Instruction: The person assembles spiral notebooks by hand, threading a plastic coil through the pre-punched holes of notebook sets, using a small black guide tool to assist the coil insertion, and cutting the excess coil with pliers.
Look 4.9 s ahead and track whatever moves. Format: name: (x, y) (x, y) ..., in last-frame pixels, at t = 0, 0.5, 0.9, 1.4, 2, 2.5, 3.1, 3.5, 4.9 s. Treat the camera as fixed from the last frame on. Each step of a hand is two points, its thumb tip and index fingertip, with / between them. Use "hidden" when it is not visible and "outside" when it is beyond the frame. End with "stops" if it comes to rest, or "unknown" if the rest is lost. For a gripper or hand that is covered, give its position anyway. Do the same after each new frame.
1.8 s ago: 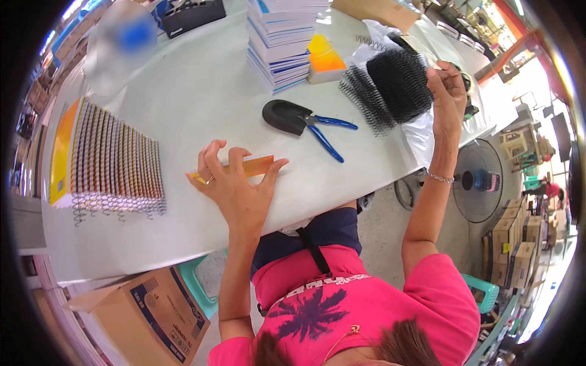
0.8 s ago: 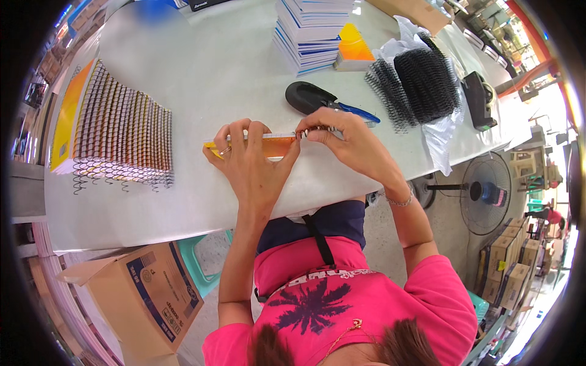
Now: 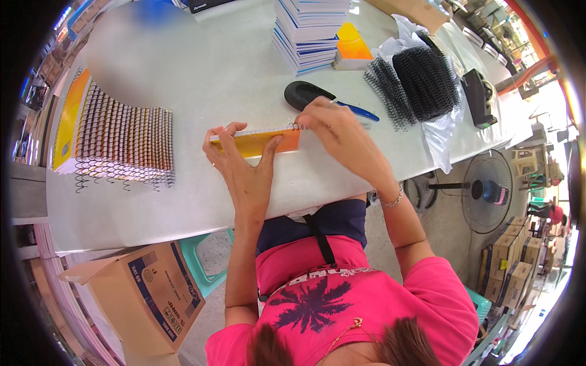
yellow-orange notebook: (256, 143) (257, 146) (246, 150) (245, 152) (250, 156) (255, 154) (255, 158) (252, 158) (267, 150)
black spiral coil: (325, 126) (332, 143) (320, 151) (322, 166) (319, 167) (323, 166) (315, 166) (322, 176) (299, 150)
black guide tool: (306, 95) (306, 95) (297, 117) (283, 119) (293, 144) (290, 142) (285, 138) (270, 158) (262, 132)
left hand: (279, 139)/(241, 127) (279, 147)/(240, 135) (269, 152)/(231, 140) (266, 158)/(228, 138) (273, 158)/(228, 134) (271, 160)/(226, 129) (278, 164)/(224, 126) (275, 163)/(227, 127) (253, 152)/(236, 127)
right hand: (310, 122)/(306, 116) (341, 115)/(341, 81) (312, 132)/(308, 123) (298, 148)/(295, 126) (313, 156)/(302, 139) (312, 158)/(299, 141) (301, 150)/(291, 136) (299, 177)/(280, 153) (278, 138)/(267, 129)

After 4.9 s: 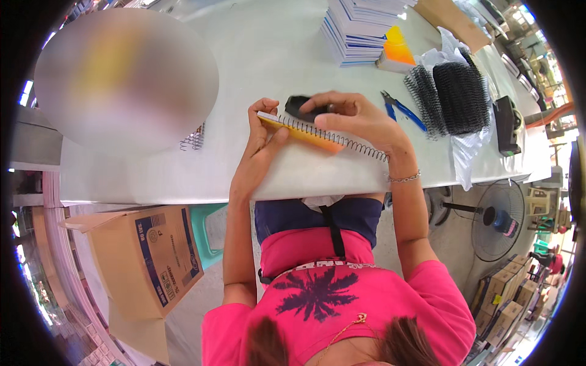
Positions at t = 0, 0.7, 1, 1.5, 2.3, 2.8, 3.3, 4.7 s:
black spiral coil: (331, 137) (338, 140) (340, 136) (341, 130) (345, 132) (344, 132) (335, 138) (325, 146)
black guide tool: (307, 108) (312, 114) (317, 114) (304, 105) (317, 104) (308, 114) (310, 114) (321, 101)
left hand: (286, 131)/(273, 104) (284, 127)/(277, 105) (286, 127)/(278, 105) (279, 123)/(276, 103) (277, 119)/(276, 113) (278, 119)/(278, 114) (279, 124)/(277, 115) (272, 129)/(267, 109)
right hand: (315, 120)/(305, 110) (328, 127)/(314, 118) (335, 127)/(317, 116) (318, 127)/(309, 113) (335, 122)/(317, 107) (324, 143)/(313, 123) (318, 127)/(311, 120) (349, 97)/(321, 101)

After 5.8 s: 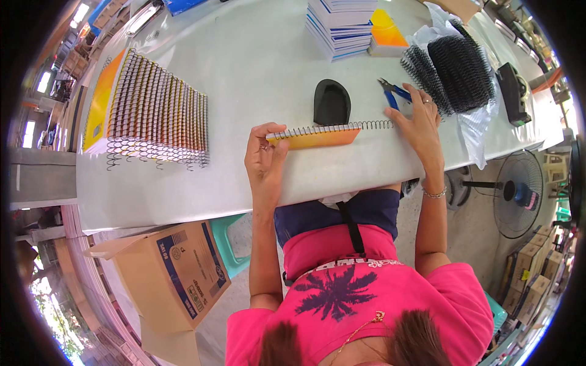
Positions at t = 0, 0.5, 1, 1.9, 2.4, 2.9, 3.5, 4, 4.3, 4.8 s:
yellow-orange notebook: (314, 138) (315, 141) (307, 138) (318, 129) (321, 134) (109, 76) (90, 97) (98, 104) (100, 103) (100, 93)
black spiral coil: (333, 128) (320, 115) (313, 111) (309, 114) (309, 124) (67, 75) (89, 114) (109, 116) (110, 115) hidden
blue-handled cutting pliers: (394, 93) (373, 148) (329, 145) (309, 172) (329, 190) (381, 104) (378, 103) (377, 102) (377, 103) (387, 103)
left hand: (287, 141)/(279, 127) (281, 135)/(278, 136) (274, 135)/(272, 145) (287, 144)/(282, 130) (294, 154)/(287, 135) (61, 132)/(51, 115) (89, 50)/(114, 46) (130, 51)/(128, 43) (136, 63)/(130, 48) (133, 64)/(128, 53)
right hand: (390, 109)/(404, 87) (377, 139)/(373, 108) (329, 143)/(318, 121) (308, 194)/(309, 154) (332, 174)/(307, 186) (381, 112)/(380, 90) (378, 113)/(378, 92) (379, 113)/(378, 92) (377, 113)/(377, 92) (400, 12)/(401, 5)

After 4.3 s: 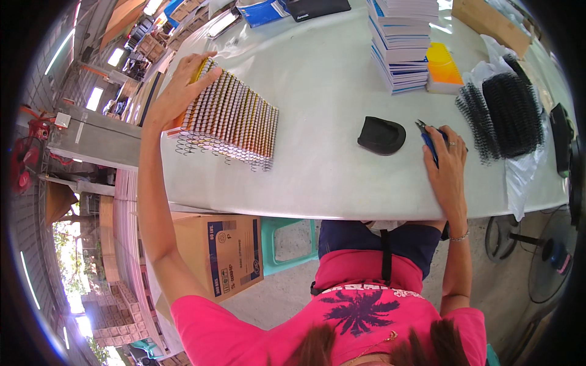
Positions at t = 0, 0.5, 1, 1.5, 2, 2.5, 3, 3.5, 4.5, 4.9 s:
yellow-orange notebook: (442, 65) (442, 65) (444, 52) (391, 151) (341, 159) (345, 162) (342, 162) (346, 162) (338, 161) (336, 162)
black spiral coil: hidden hidden hidden hidden hidden (509, 82) (407, 164) (419, 162) (414, 155) (391, 166)
left hand: (218, 72)/(212, 56) (215, 72)/(210, 60) (287, 107)/(289, 59) (381, 144)/(391, 131) (339, 159)/(347, 150) (377, 171)/(354, 154) (378, 169)/(356, 158) (380, 167)/(359, 158) (361, 158)/(322, 134) (356, 168)/(322, 150)
right hand: (429, 149)/(430, 129) (454, 48)/(456, 40) (458, 63)/(464, 59) (441, 139)/(437, 120) (525, 127)/(527, 128) (541, 122)/(539, 113) (392, 165)/(391, 155) (395, 163)/(389, 157) (377, 160)/(377, 156) (374, 141)/(381, 119)

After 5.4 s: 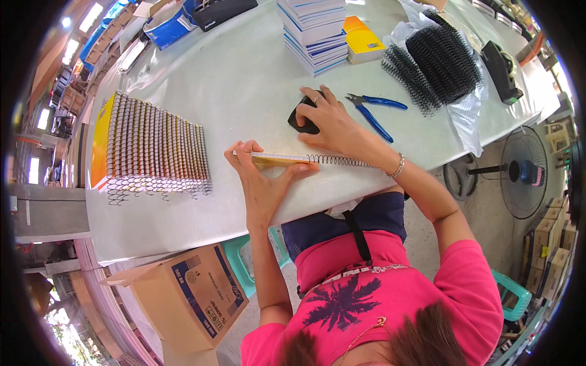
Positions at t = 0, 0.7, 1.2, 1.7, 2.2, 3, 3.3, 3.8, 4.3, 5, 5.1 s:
yellow-orange notebook: (277, 162) (283, 161) (278, 159) (279, 161) (278, 160) (291, 156) (291, 144) (281, 151) (287, 150) (306, 136) (306, 137)
black spiral coil: (342, 161) (344, 162) (342, 172) (333, 170) (320, 167) (303, 148) (295, 130) (299, 119) (300, 118) (308, 122) (308, 123)
black guide tool: (305, 116) (325, 125) (325, 150) (308, 144) (302, 147) (304, 100) (269, 130) stops
blue-handled cutting pliers: (372, 109) (372, 109) (372, 109) (372, 109) (372, 109) (372, 109) (372, 109) (372, 109) (372, 109) (358, 133) (329, 152)
left hand: (306, 166)/(254, 145) (301, 163)/(255, 142) (301, 165)/(243, 130) (299, 166)/(252, 139) (303, 166)/(256, 141) (302, 157)/(258, 133) (277, 148)/(263, 134) (273, 151)/(270, 140) (276, 155)/(264, 142) (284, 150)/(278, 142) (283, 151)/(278, 142)
right hand: (303, 138)/(302, 118) (326, 152)/(326, 128) (348, 162)/(322, 150) (321, 163)/(305, 148) (321, 174)/(300, 155) (300, 122)/(297, 99) (299, 137)/(291, 116) (277, 146)/(271, 137) (288, 136)/(284, 121) (350, 146)/(358, 111) (329, 172)/(333, 132)

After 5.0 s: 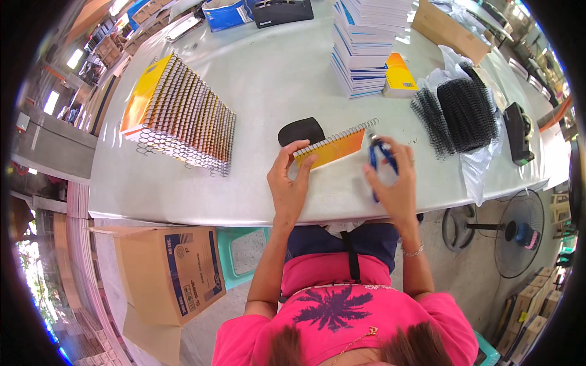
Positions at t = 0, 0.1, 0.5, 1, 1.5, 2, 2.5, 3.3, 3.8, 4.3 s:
yellow-orange notebook: (331, 149) (331, 150) (334, 148) (331, 147) (201, 57) (135, 92) (140, 98) (144, 96) (146, 95) (155, 79)
black spiral coil: (336, 137) (336, 138) (336, 137) (331, 134) (176, 28) (123, 81) (130, 85) (133, 85) (135, 85) hidden
blue-handled cutting pliers: (379, 157) (350, 167) (318, 179) (329, 190) (398, 133) stops
left hand: (308, 156)/(304, 147) (307, 156)/(305, 148) (306, 160)/(306, 147) (303, 162)/(303, 148) (145, 76)/(133, 59) (100, 104)/(105, 106) (112, 115)/(114, 123) (114, 111)/(116, 122) (123, 107)/(116, 121) (180, 81)/(151, 64)
right hand: (368, 168)/(383, 139) (344, 186)/(357, 151) (317, 198)/(324, 164) (331, 184)/(307, 181) (390, 141)/(393, 122) stops

